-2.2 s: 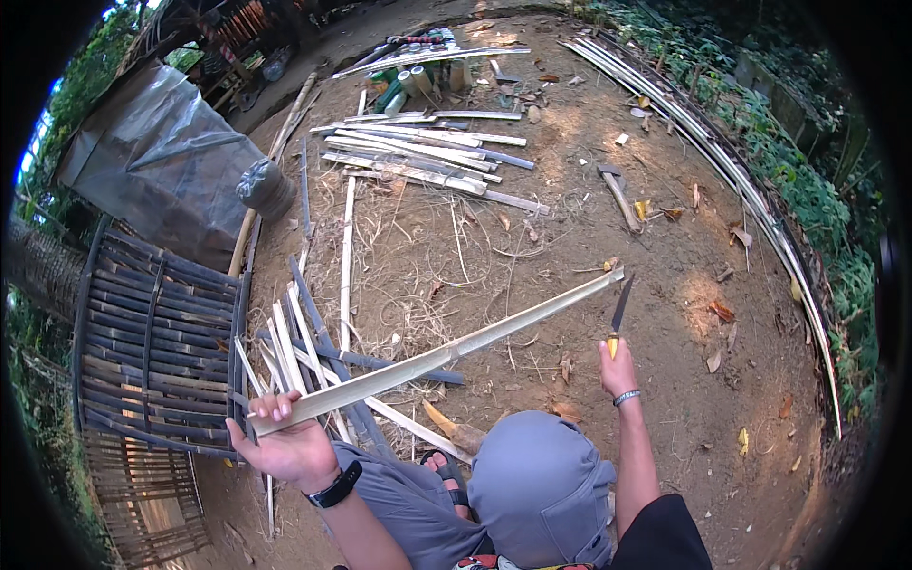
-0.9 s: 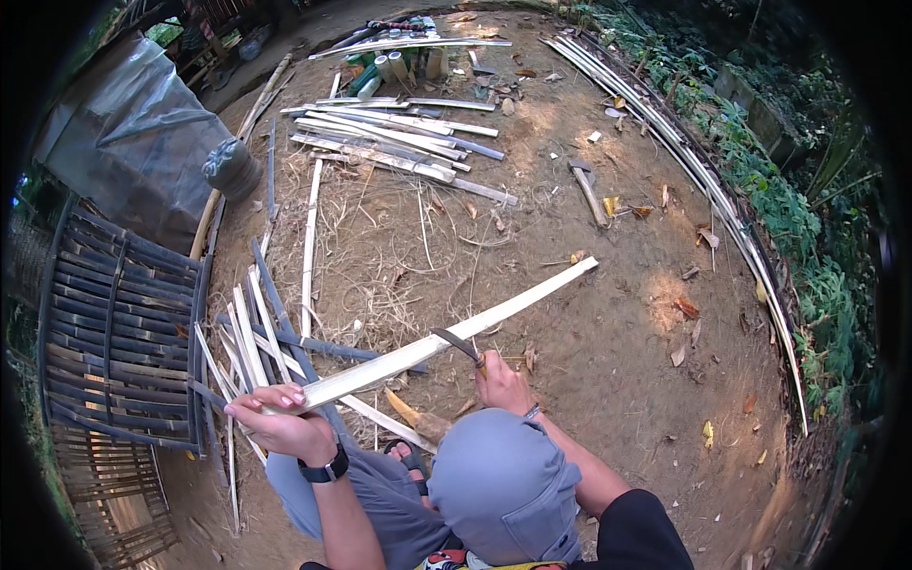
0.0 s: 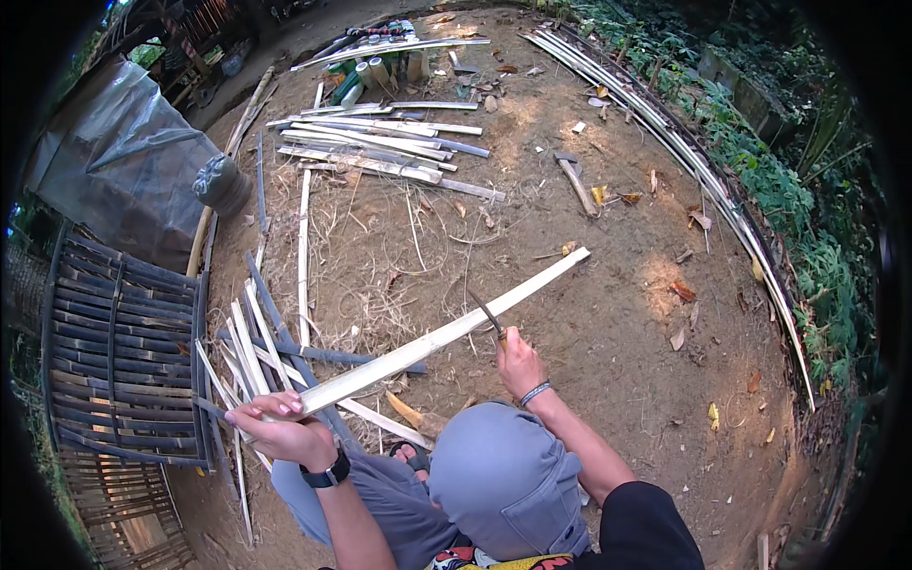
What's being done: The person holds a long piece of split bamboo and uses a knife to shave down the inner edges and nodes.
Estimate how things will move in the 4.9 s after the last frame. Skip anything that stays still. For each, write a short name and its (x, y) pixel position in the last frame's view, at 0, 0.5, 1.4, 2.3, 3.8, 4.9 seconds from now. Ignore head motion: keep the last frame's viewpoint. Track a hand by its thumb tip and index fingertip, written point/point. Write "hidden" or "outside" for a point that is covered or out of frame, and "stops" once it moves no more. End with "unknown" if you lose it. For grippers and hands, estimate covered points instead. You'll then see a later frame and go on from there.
long split bamboo strip: (429, 343) (433, 340) (437, 340) (451, 335) (467, 323) (416, 342)
knife with yellow handle: (493, 321) (501, 319) (517, 307) (533, 300) (574, 294) (568, 298)
right hand: (495, 348)/(504, 342) (499, 348)/(508, 340) (516, 339)/(524, 328) (529, 327)/(537, 318) (563, 305)/(571, 303) (566, 319)/(576, 315)

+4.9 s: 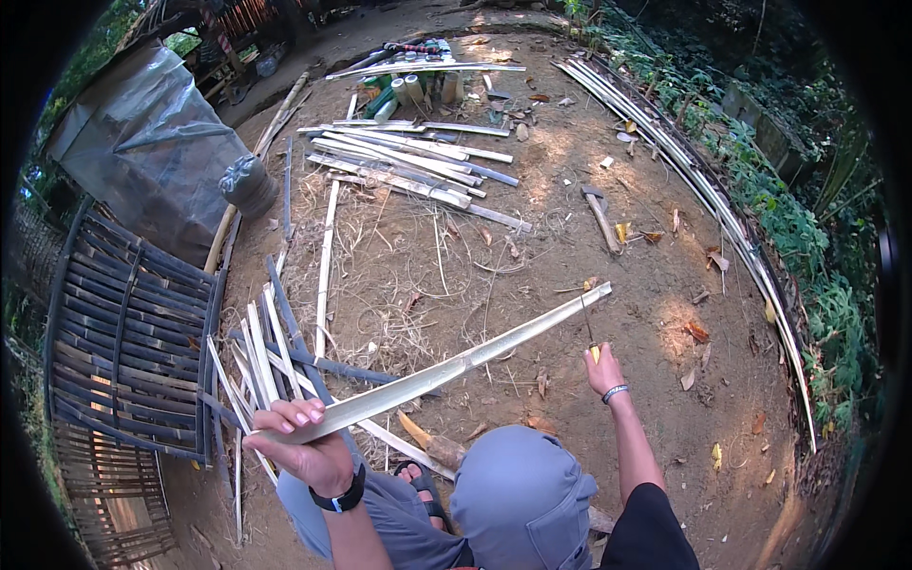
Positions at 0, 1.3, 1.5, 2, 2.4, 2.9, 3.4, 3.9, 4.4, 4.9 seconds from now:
long split bamboo strip: (449, 369) (464, 386) (462, 383) (472, 375) (472, 373) (486, 403) (490, 400) (494, 405) (498, 402) (492, 391)
knife with yellow handle: (590, 333) (533, 345) (510, 360) (531, 349) (523, 346) (507, 394) (502, 392) (521, 381) (544, 363) (537, 356)
left hand: (246, 441)/(286, 426) (263, 460)/(315, 483) (259, 455)/(311, 479) (257, 451)/(305, 475) (256, 451)/(306, 475) (257, 499)/(314, 514) (268, 493)/(323, 512) (279, 509)/(331, 523) (276, 505)/(329, 522) (262, 479)/(321, 505)
right hand: (587, 355)/(596, 351) (533, 379)/(547, 374) (525, 384)/(539, 378) (535, 376)/(545, 370) (539, 367)/(552, 360) (526, 430)/(542, 418) (522, 429)/(538, 420) (532, 420)/(546, 413) (544, 405)/(557, 399) (544, 387)/(557, 382)

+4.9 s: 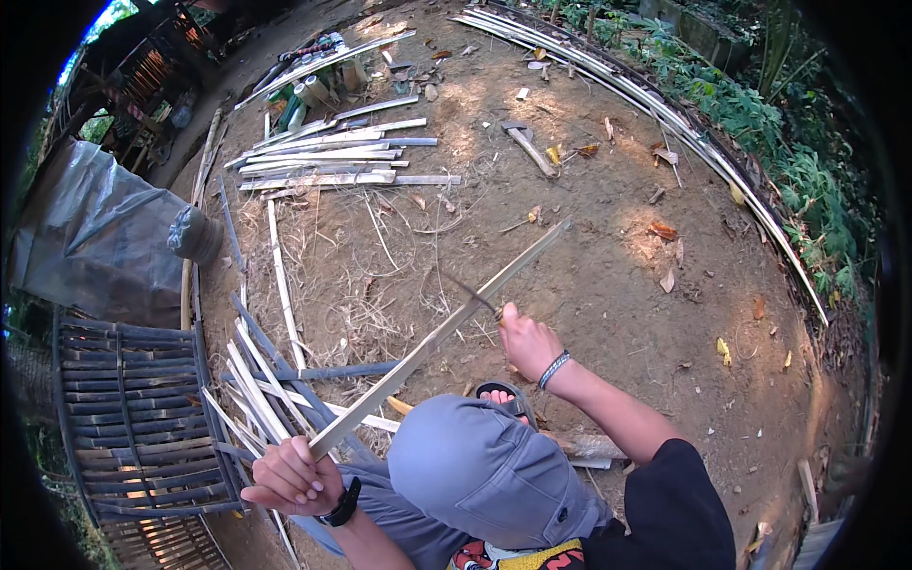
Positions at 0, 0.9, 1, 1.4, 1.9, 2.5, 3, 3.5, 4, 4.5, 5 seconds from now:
long split bamboo strip: (425, 349) (425, 337) (422, 340) (416, 340) (427, 330) (427, 320) (440, 313) (403, 332) (394, 354) (401, 351) (401, 350)
knife with yellow handle: (483, 301) (530, 269) (529, 263) (516, 282) (556, 244) (547, 254) (560, 247) (521, 295) (445, 343) (493, 286) (468, 326)
left hand: (236, 489)/(297, 503) (227, 475)/(284, 492) (227, 477)/(284, 495) (225, 478)/(284, 496) (220, 464)/(277, 483) (214, 453)/(263, 473) (211, 452)/(261, 472) (214, 438)/(250, 444) (240, 441)/(257, 416) (243, 440)/(264, 426) (239, 452)/(261, 431)
right hand: (500, 329)/(512, 321) (537, 284)/(541, 281) (536, 283)/(539, 280) (534, 292)/(542, 287) (556, 261)/(562, 258) (563, 269)/(566, 265) (558, 264)/(560, 261) (521, 317)/(531, 312) (457, 355)/(468, 340) (489, 312)/(504, 313) (483, 331)/(499, 335)

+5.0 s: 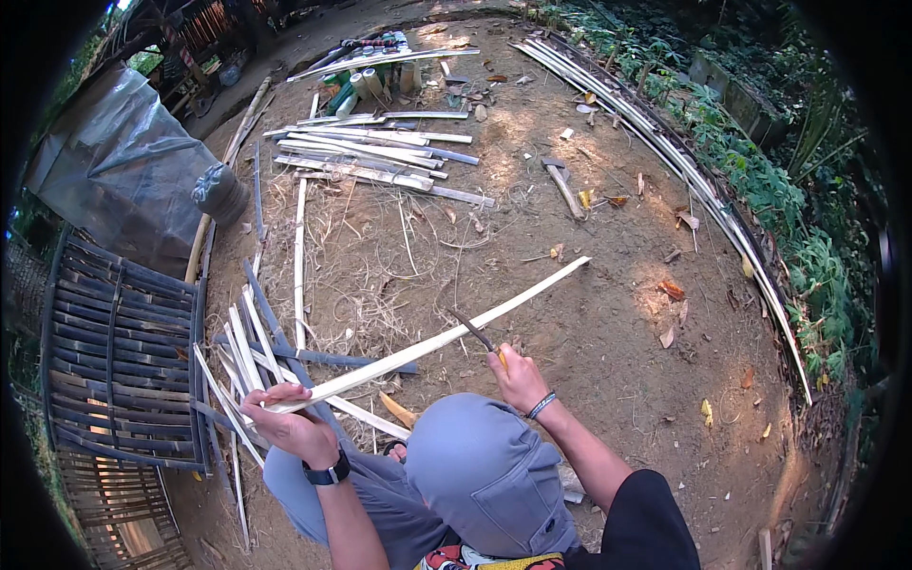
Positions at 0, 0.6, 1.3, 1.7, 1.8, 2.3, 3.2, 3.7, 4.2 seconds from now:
long split bamboo strip: (425, 346) (427, 342) (435, 340) (434, 335) (436, 334) (439, 327) (407, 341) (397, 355) (397, 353)
knife with yellow handle: (483, 339) (496, 329) (525, 324) (521, 310) (549, 302) (578, 280) (514, 320) (453, 354) (457, 345)
left hand: (240, 409)/(267, 394) (237, 406)/(265, 394) (232, 408)/(262, 395) (230, 403)/(261, 392) (233, 398)/(263, 386) (230, 392)/(259, 384) (241, 390)/(265, 378) (250, 396)/(278, 387) (249, 394)/(277, 383)
right hand: (497, 347)/(509, 354) (509, 336)/(519, 345) (527, 324)/(533, 339) (530, 315)/(538, 331) (552, 301)/(558, 317) (570, 285)/(572, 307) (522, 338)/(517, 359) (465, 365)/(479, 364) (473, 347)/(487, 352)

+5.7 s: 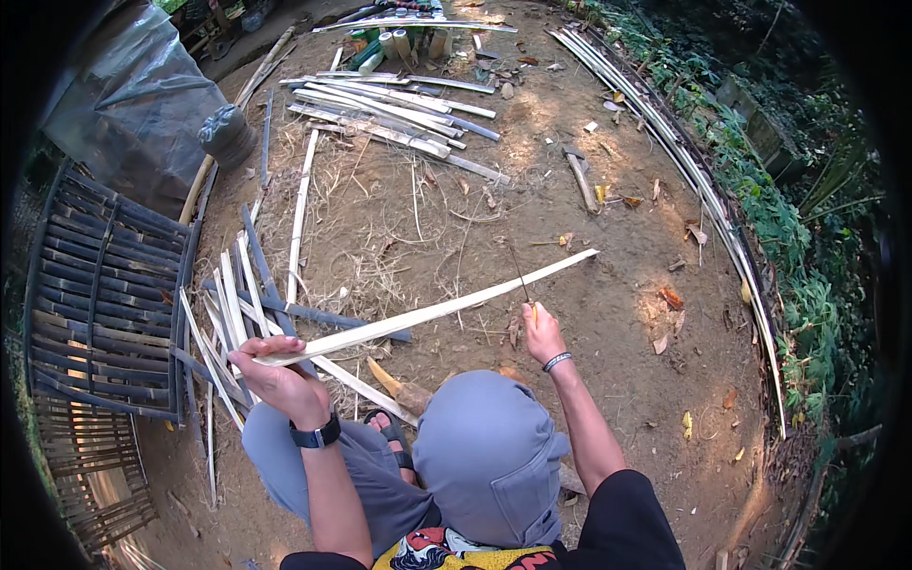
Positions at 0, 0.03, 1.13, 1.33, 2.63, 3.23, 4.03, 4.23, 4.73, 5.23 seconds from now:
long split bamboo strip: (430, 312) (428, 312) (430, 307) (431, 308) (439, 305) (445, 301) stops
knife with yellow handle: (524, 286) (521, 292) (520, 287) (524, 292) (549, 280) (571, 277) (534, 282) (558, 281) (550, 269) (551, 277)
left hand: (227, 360)/(263, 346) (227, 361)/(263, 347) (228, 355)/(259, 342) (231, 353)/(260, 345) (224, 349)/(258, 344) (222, 348)/(255, 341) (216, 333)/(242, 334) stops
right hand: (517, 310)/(524, 320) (518, 311)/(525, 320) (518, 302)/(526, 313) (524, 304)/(532, 314) (542, 293)/(547, 308) (565, 284)/(567, 301) (541, 290)/(548, 307) (556, 286)/(560, 305) (550, 277)/(558, 298) (548, 280)/(556, 298)

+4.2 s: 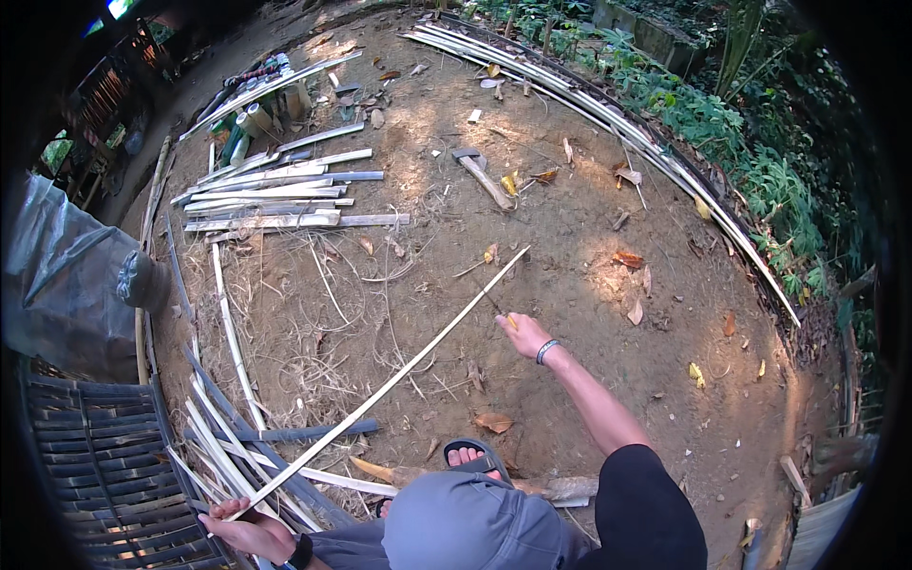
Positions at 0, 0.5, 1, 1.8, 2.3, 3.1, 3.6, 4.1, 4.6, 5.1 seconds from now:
long split bamboo strip: (378, 395) (375, 393) (376, 396) (378, 393) (384, 391) (381, 393) (381, 392) (384, 393) (349, 447) (343, 434)
knife with yellow handle: (497, 308) (483, 299) (488, 307) (427, 377) (489, 308) (502, 300) (516, 281) (534, 280) (441, 412) (444, 388)
left hand: (200, 518)/(222, 512) (199, 518)/(223, 510) (202, 520)/(222, 512) (199, 521)/(220, 512) (201, 519)/(221, 513) (198, 524)/(221, 518) (198, 522)/(219, 515) (199, 522)/(222, 514) outside/(161, 565) (151, 555)/(162, 547)
right hand: (496, 316)/(511, 329) (486, 309)/(505, 324) (486, 314)/(504, 325) (445, 388)/(462, 379) (492, 320)/(503, 325) (506, 308)/(514, 315) (515, 285)/(526, 294) (529, 283)/(539, 294) (448, 427)/(458, 419) (447, 398)/(461, 395)

